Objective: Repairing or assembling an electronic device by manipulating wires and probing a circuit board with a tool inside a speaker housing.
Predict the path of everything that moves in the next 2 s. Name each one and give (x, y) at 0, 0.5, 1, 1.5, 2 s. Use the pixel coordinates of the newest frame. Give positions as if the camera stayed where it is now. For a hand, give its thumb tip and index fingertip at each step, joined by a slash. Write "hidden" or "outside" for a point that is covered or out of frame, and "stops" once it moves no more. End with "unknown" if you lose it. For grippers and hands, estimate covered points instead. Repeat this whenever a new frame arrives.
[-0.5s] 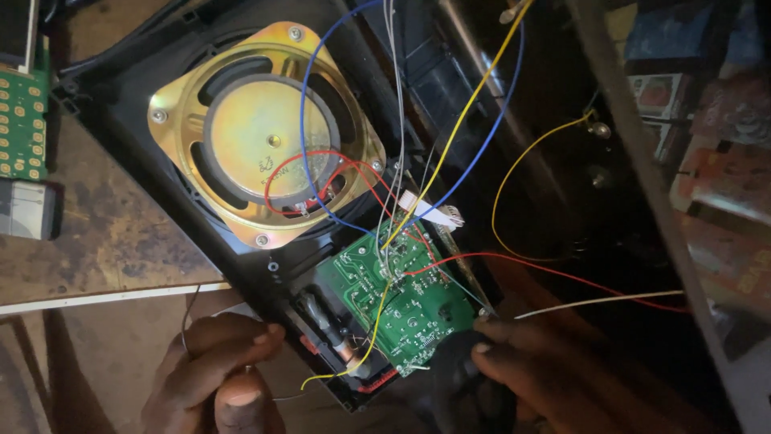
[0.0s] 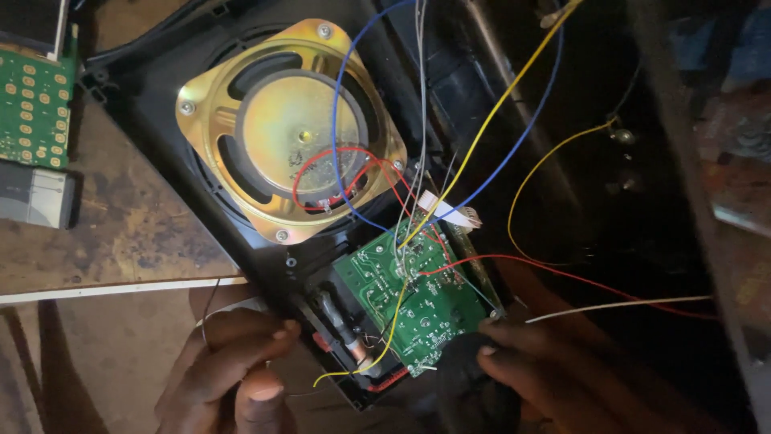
thin gray solder wire: (267, 363) (264, 362) (260, 360) (259, 361) (227, 367)
thin metal probe tool: (481, 297) (478, 297) (479, 300) (485, 324) hidden
left hand: (261, 385)/(282, 336) (258, 381)/(277, 338) (256, 366)/(277, 328) (254, 366)/(272, 332) (215, 367)/(243, 332)
right hand: (532, 423)/(481, 364) (519, 419)/(477, 368) (517, 430)/(477, 360) (637, 411)/(592, 349) unknown

